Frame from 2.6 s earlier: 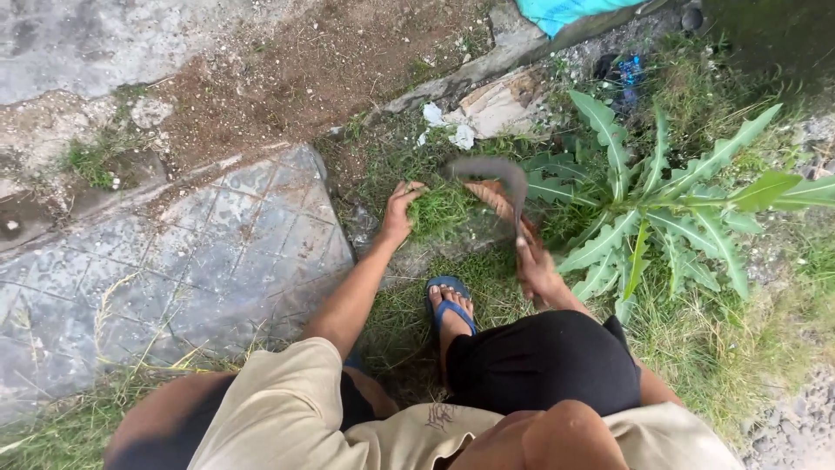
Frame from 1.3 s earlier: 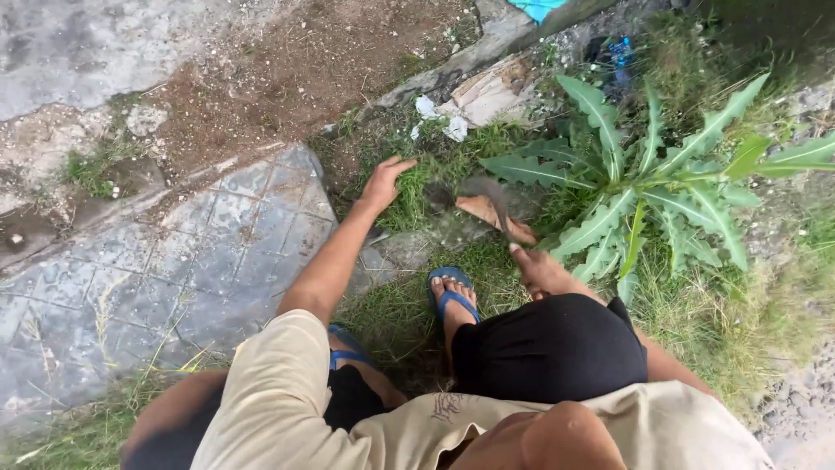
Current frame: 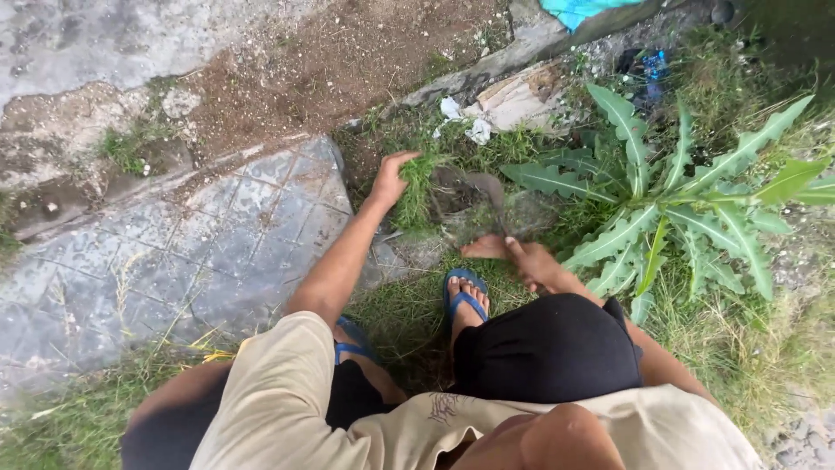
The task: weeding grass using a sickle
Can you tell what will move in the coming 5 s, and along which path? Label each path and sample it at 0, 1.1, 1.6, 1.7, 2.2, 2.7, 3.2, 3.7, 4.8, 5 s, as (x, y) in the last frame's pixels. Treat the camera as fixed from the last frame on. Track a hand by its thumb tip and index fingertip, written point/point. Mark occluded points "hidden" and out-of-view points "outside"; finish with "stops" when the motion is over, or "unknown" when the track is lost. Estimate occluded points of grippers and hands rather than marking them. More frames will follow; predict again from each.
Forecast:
curved sickle: (498, 209) (566, 207) outside outside outside (592, 161) (560, 172) (621, 142) (561, 182) (539, 151)
clump of green grass: (416, 193) (472, 152) hidden hidden hidden hidden hidden hidden hidden hidden
dry brown leaf: (485, 247) (524, 271) stops
crumpled cardboard piece: (519, 97) (519, 97) (519, 97) (519, 97) (519, 97) (519, 97) (537, 84) (618, 53) (658, 48) (658, 48)
left hand: (414, 174)/(425, 151) (464, 124)/(489, 99) unknown
right hand: (514, 229)/(514, 249) (579, 238)/(591, 266) outside/(816, 228) outside outside (579, 226)/(569, 238) (543, 215)/(547, 219) (632, 155)/(638, 161) (548, 196)/(529, 209) (508, 186)/(492, 204)

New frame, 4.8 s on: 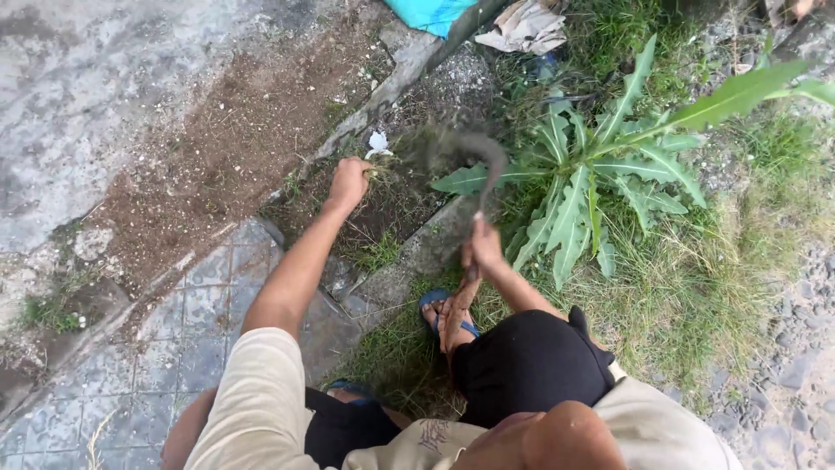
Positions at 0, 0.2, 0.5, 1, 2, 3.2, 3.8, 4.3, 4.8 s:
curved sickle: (491, 180) (458, 160) (470, 160) (501, 151) (439, 185) (629, 149) (573, 137) (471, 194) (618, 133)
white paper scrap: (378, 142) (378, 142) (365, 159) (344, 187) hidden hidden (589, 121) stops
bunch of dry grass and weeds: (407, 163) (407, 163) (407, 163) (407, 163) (339, 211) hidden hidden hidden hidden
small tuft of grass: hidden hidden hidden hidden hidden hidden (414, 162) (413, 141) (531, 28)
left hand: (361, 172)/(373, 166) (361, 170)/(372, 167) (354, 170)/(365, 175) (393, 203)/(389, 168) (307, 189)/(321, 175) unknown
right hand: (483, 197)/(472, 214) (443, 202)/(436, 223) (469, 184)/(461, 207) (477, 186)/(468, 211) (449, 222)/(452, 239) (591, 188)/(578, 208) (549, 180)/(541, 196) (471, 223)/(470, 236) (593, 165)/(580, 182)

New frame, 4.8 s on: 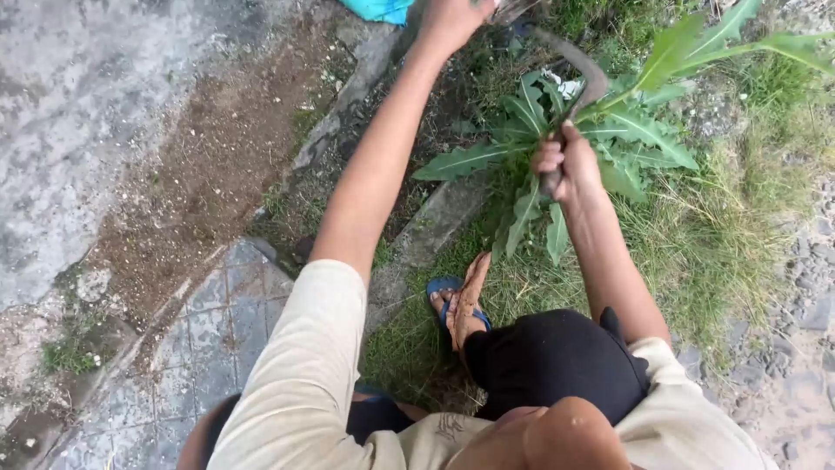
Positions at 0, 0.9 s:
curved sickle: (583, 99) (441, 200)
left hand: (487, 13)/outside (352, 219)/(346, 220)
right hand: (564, 136)/(553, 154) (451, 233)/(461, 232)

